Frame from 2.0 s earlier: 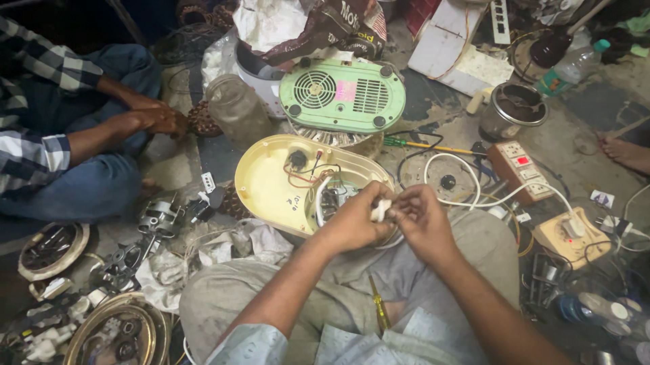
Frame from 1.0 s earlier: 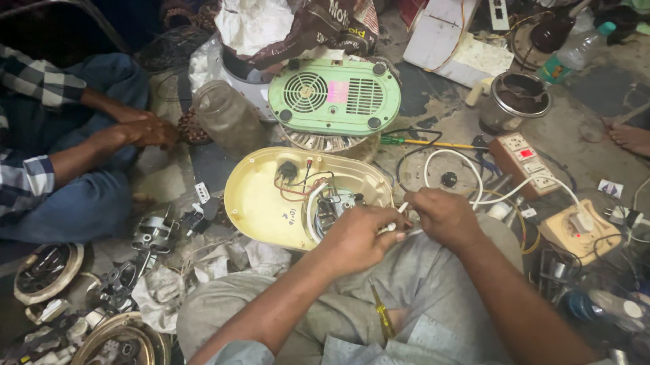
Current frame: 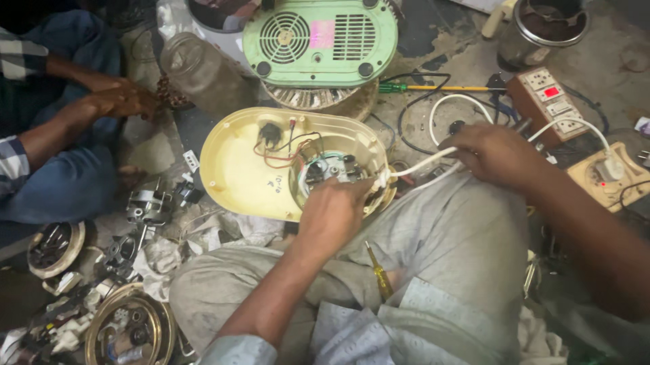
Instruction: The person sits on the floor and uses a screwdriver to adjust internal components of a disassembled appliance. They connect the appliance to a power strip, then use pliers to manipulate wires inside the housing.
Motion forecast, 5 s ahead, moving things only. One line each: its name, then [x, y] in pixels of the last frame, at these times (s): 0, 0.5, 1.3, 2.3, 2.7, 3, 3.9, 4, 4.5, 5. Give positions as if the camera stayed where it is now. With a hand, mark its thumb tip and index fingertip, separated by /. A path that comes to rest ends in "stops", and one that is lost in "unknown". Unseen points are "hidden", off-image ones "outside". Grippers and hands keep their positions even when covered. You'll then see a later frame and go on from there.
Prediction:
white power cord: [406, 170] [393, 173] stops
red-handled pliers: [404, 178] [404, 178] [404, 178] hidden hidden hidden [426, 158] [402, 158] [379, 175] [390, 166]
left hand: [357, 196]/[371, 181] [284, 203]/[281, 184] [215, 205]/[218, 192] [228, 223]/[230, 208] [197, 169]/[160, 166] [303, 192]/[294, 172] [331, 189]/[325, 176] [331, 188]/[325, 175] [331, 187]/[327, 178] [323, 199]/[329, 174]
right hand: [456, 160]/[443, 147] [549, 194]/[554, 181] [459, 280]/[460, 264] [535, 252]/[543, 256] [400, 157]/[397, 142] [363, 190]/[358, 179] [471, 195]/[438, 154] [457, 196]/[420, 155] [436, 209]/[402, 170] [445, 164]/[420, 148]

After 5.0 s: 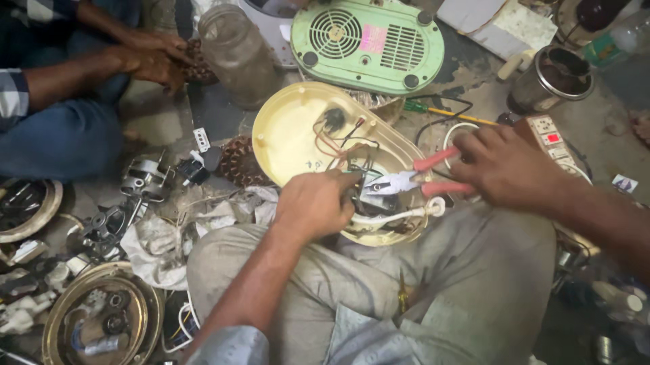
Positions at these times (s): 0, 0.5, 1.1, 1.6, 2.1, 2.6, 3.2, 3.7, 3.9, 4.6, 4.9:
cream appliance housing with motor: [340, 162] [341, 158] [318, 160] [333, 158] [342, 155] stops
red-handled pliers: [418, 178] [494, 140] [440, 152] [440, 152] [440, 152] hidden hidden hidden hidden hidden hidden
small yellow screwdriver: [402, 292] [402, 292] [402, 292] [411, 233] [421, 167] [409, 158] [403, 159] [400, 160] [396, 156] [402, 164] [404, 159]
left hand: [350, 200]/[358, 176] [368, 177]/[374, 174] [343, 177]/[347, 168] [363, 179]/[360, 169] [365, 176]/[384, 148] [372, 178]/[392, 163] [370, 178]/[388, 165] [372, 180]/[390, 166] [369, 176]/[384, 160] [365, 169]/[374, 149] [368, 180]/[393, 163]
right hand: [470, 185]/[448, 166] [496, 173]/[494, 147] [479, 161]/[490, 132] [379, 298]/[382, 296] [432, 200]/[421, 173] [418, 176]/[416, 151] [409, 169]/[412, 154] [406, 166]/[416, 157] [403, 168]/[408, 157] [426, 171]/[413, 162] [422, 168]/[411, 159]

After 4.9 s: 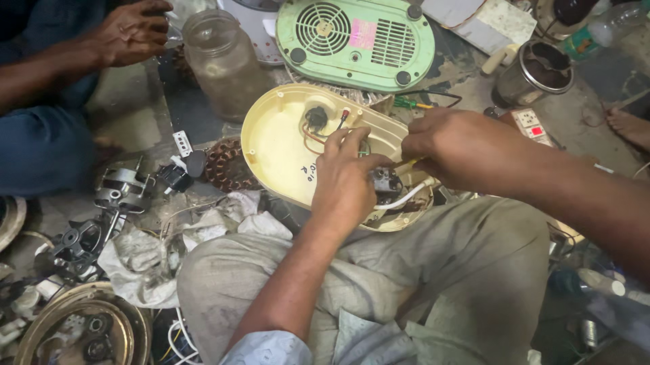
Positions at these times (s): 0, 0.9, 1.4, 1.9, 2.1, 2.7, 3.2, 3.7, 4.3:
left hand: [364, 182]/[389, 164] [369, 186]/[386, 168] [370, 180]/[387, 166] [384, 174]/[387, 166] [383, 174]/[385, 163] [376, 177]/[387, 160] [378, 179]/[389, 163] [379, 177]/[387, 158] [384, 176]/[389, 162]
right hand: [422, 170]/[410, 161] [417, 170]/[401, 156] [421, 164]/[427, 158] [424, 168]/[427, 159] [418, 156]/[423, 151] [427, 166]/[427, 160] [424, 168]/[430, 158] [416, 158]/[397, 155] [411, 161]/[391, 158]

